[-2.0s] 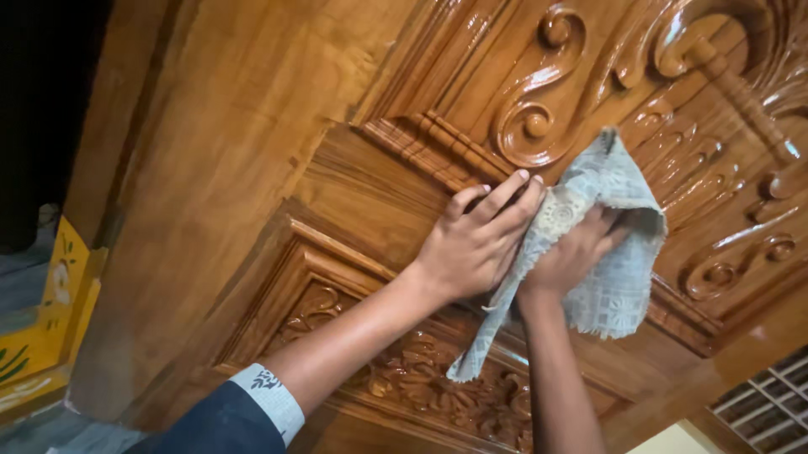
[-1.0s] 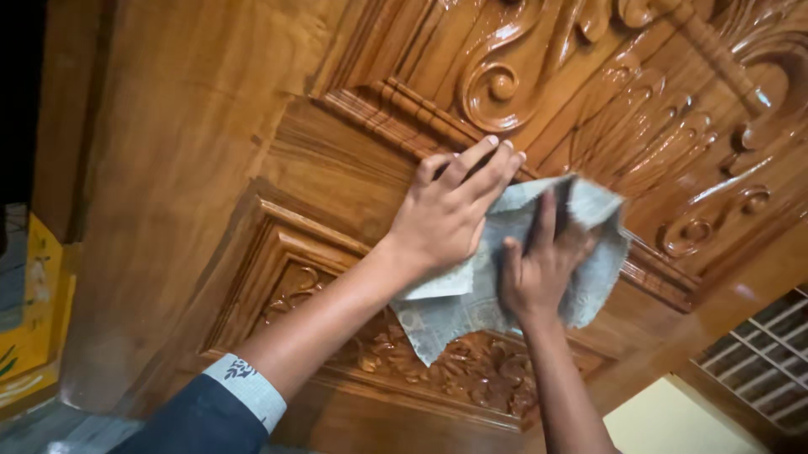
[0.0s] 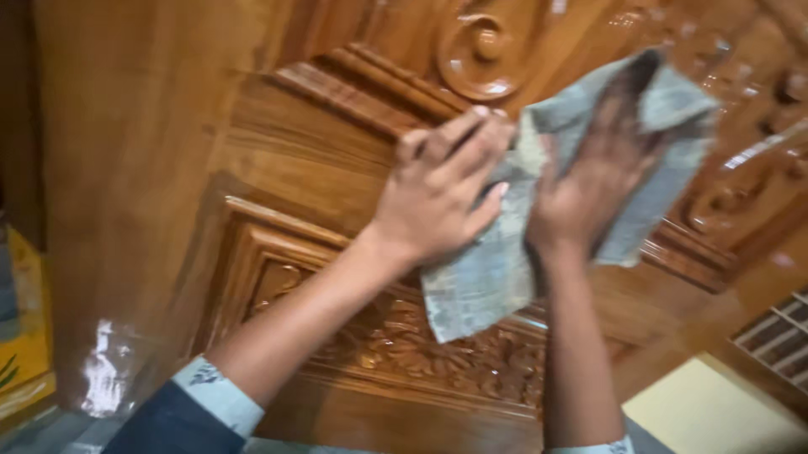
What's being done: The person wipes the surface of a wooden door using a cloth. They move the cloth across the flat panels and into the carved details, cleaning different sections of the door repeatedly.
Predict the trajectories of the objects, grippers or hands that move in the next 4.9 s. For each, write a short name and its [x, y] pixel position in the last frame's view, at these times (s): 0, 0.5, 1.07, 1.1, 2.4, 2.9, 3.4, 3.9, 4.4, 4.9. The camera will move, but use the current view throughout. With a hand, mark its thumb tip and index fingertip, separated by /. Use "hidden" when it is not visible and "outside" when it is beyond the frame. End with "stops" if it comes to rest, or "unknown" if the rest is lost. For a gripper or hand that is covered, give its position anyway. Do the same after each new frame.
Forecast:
pale blue patterned cloth: [568, 189] [526, 236] [610, 191] [610, 185] [594, 189] [625, 175] [594, 235] [603, 149] [400, 64] [385, 66]
left hand: [503, 189]/[503, 131] [522, 152]/[521, 113] [524, 136]/[511, 109] [525, 137]/[511, 110] [521, 146]/[511, 110] [522, 146]/[512, 111] [527, 149]/[516, 114] [509, 200]/[496, 136] [259, 40]/outside [289, 38]/outside
right hand: [545, 132]/[621, 83] [499, 198]/[578, 157] [616, 130]/[703, 88] [624, 123]/[709, 80] [587, 117]/[664, 75] [642, 86]/[729, 56] [605, 174]/[682, 137] [560, 67]/[652, 13] outside [287, 15]/outside

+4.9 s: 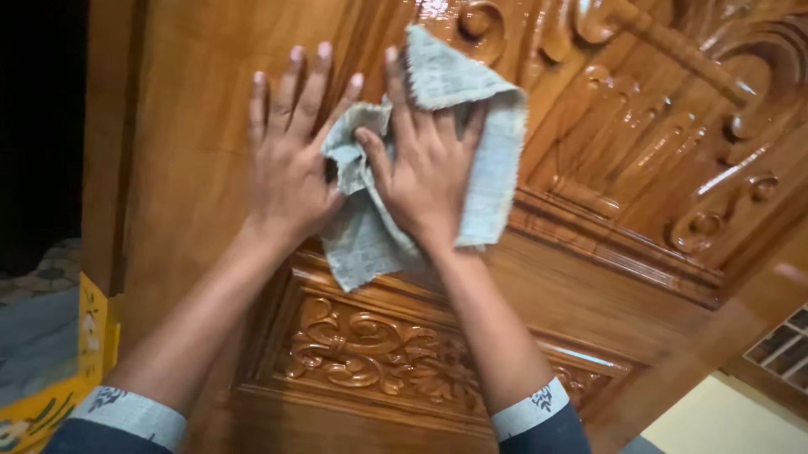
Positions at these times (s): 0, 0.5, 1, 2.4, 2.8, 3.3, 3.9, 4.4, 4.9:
pale blue patterned cloth: [429, 158] [492, 235] [568, 269] [654, 311] [667, 281] [709, 254] [753, 283] [764, 305] [785, 327]
left hand: [358, 142]/[354, 78] [374, 157]/[362, 83] [369, 161]/[364, 85] [456, 176]/[437, 134] [451, 179]/[432, 134] [447, 181]/[432, 138] [431, 190]/[425, 151] [437, 192]/[433, 155] [435, 194]/[439, 157]
right hand: [358, 129]/[395, 59] [480, 184]/[499, 134] [578, 234]/[594, 182] [644, 271]/[694, 241] [697, 231]/[739, 181] [734, 182]/outside [756, 222]/outside [799, 252]/outside outside

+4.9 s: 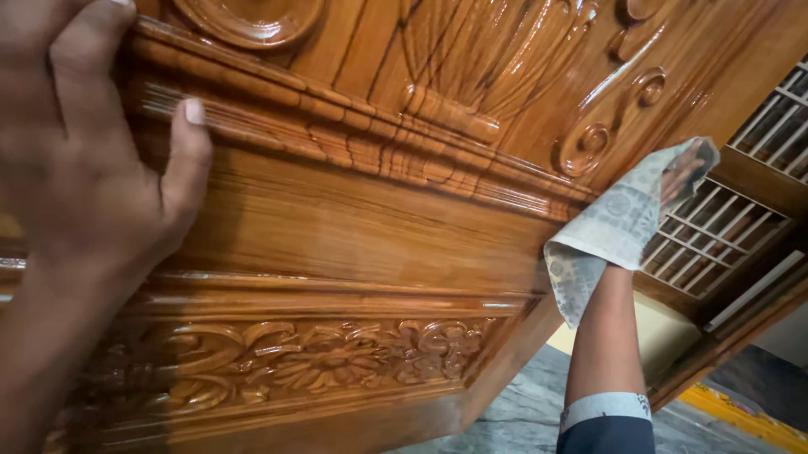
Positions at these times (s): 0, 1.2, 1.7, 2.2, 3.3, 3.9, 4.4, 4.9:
pale blue patterned cloth: [619, 221] [504, 148] [369, 68] [206, 18] [202, 168] [208, 239] [341, 244] [410, 243]
left hand: [154, 135]/[115, 57] [122, 119]/outside [108, 117]/[26, 4] [100, 134]/[68, 63] [99, 122]/outside [37, 122]/outside [34, 121]/outside [63, 100]/outside
right hand: [647, 167]/[685, 148] [516, 97]/[572, 70] outside outside [123, 97]/[100, 1] [120, 193]/[137, 88] [308, 209]/[378, 128] [410, 188]/[442, 148]

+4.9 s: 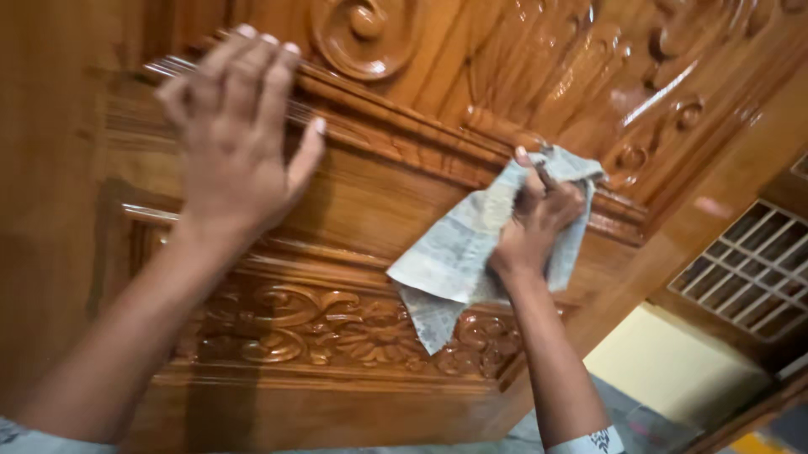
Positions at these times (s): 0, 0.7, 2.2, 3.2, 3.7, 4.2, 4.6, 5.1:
pale blue patterned cloth: [492, 240] [412, 184] [521, 242] [591, 254] [517, 255] [451, 256] [434, 241] [265, 172]
left hand: [310, 120]/[279, 57] [334, 157]/[277, 62] [284, 93]/[264, 77] [303, 104]/[282, 77] [287, 126]/[254, 70] [443, 329]/[445, 297] [425, 254]/[432, 199] [280, 191]/[264, 131]
right hand: [495, 194]/[523, 163] [423, 154]/[447, 99] [518, 193]/[568, 172] [608, 212]/[666, 218] [526, 215]/[566, 206] [435, 229]/[484, 211] [460, 234]/[499, 216] [527, 198]/[570, 166]

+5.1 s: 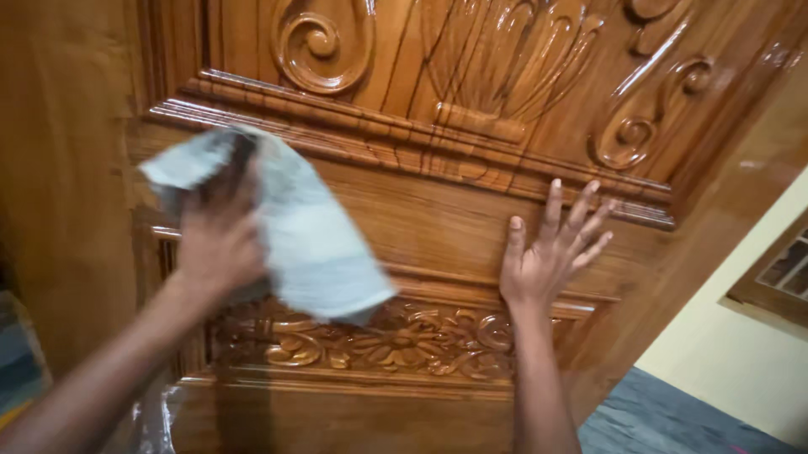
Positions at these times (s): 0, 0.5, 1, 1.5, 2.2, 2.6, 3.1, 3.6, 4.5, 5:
pale blue patterned cloth: [271, 221] [68, 157] [91, 30] [287, 61] [523, 124] [512, 137] [402, 124] [422, 134] [437, 174] [462, 187]
left hand: [285, 236]/[268, 186] [117, 132]/[76, 84] [202, 29]/outside [340, 70]/outside [542, 160]/[559, 103] [538, 182]/[547, 121] [413, 161]/[410, 117] [438, 182]/[432, 151] [433, 223]/[430, 176] [422, 207]/[418, 145]
right hand: [515, 218]/[555, 182] [505, 217]/[546, 182] [509, 215]/[546, 180] [510, 213]/[547, 177] [506, 216]/[551, 183] [510, 218]/[551, 188] [510, 227]/[538, 196] [399, 237]/[421, 192] [431, 172]/[477, 136] [482, 179]/[540, 137]

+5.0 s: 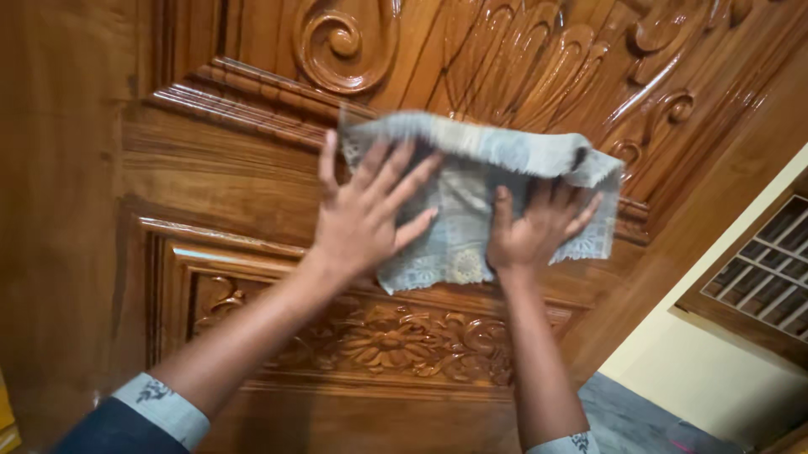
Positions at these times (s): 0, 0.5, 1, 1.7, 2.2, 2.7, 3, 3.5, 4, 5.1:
pale blue patterned cloth: [480, 195] [513, 203] [488, 190] [518, 177] [620, 206] [661, 231] [654, 257] [571, 264] [477, 253] [437, 289]
left hand: [439, 214]/[439, 149] [444, 175]/[435, 100] [416, 160]/[420, 121] [399, 162]/[404, 121] [401, 165]/[405, 122] [404, 164]/[407, 130] [405, 166]/[406, 130] [397, 171]/[396, 129] [397, 177]/[386, 133] [382, 186]/[372, 140]
right hand: [502, 189]/[559, 151] [543, 202]/[583, 187] [500, 182]/[564, 159] [509, 147]/[562, 110] [598, 188]/[654, 168] [682, 219]/[720, 213] [642, 246]/[671, 238] [558, 251]/[580, 237] [450, 239]/[503, 208] [418, 276]/[455, 231]

